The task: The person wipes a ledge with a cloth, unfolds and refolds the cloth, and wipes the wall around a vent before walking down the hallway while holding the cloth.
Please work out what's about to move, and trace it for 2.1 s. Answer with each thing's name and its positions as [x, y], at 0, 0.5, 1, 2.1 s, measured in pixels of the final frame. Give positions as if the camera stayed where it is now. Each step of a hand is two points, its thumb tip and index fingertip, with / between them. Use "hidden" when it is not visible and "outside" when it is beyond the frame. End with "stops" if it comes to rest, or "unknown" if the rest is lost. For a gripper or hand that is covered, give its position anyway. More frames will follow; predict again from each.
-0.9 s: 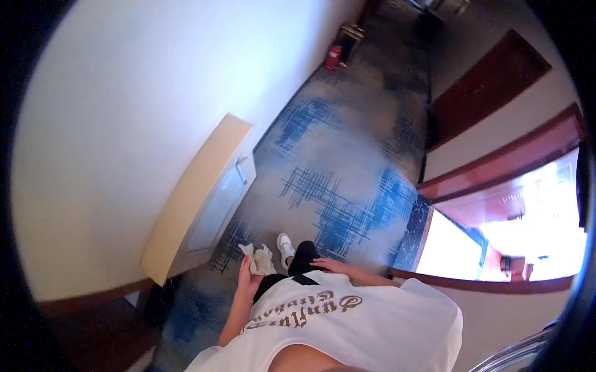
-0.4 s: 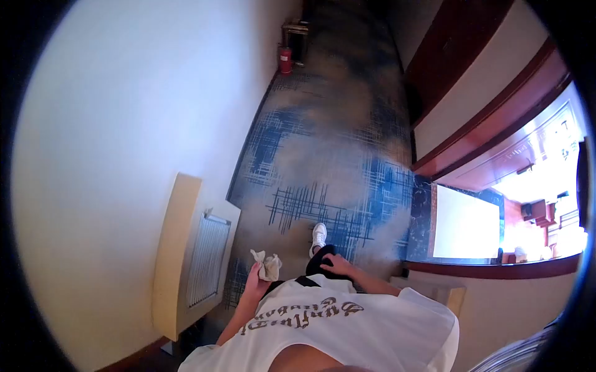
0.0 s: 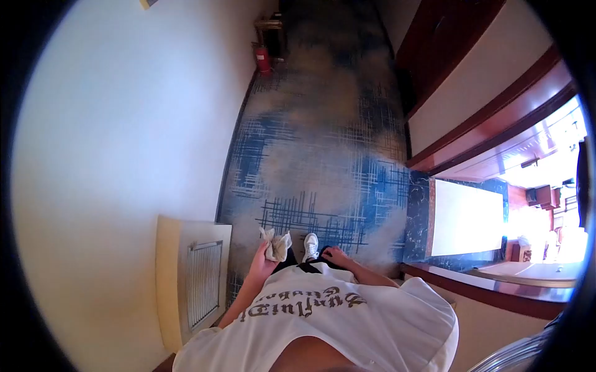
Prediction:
crumpled beige cloth: [277, 246] [293, 139] [299, 68] [492, 149]
left hand: [266, 242]/[275, 237] [280, 136]/[281, 133] [290, 63]/[294, 67] [489, 145]/[489, 149]
right hand: [321, 256]/[323, 254] [301, 128]/[295, 131] [307, 64]/[307, 66] [497, 154]/[498, 161]

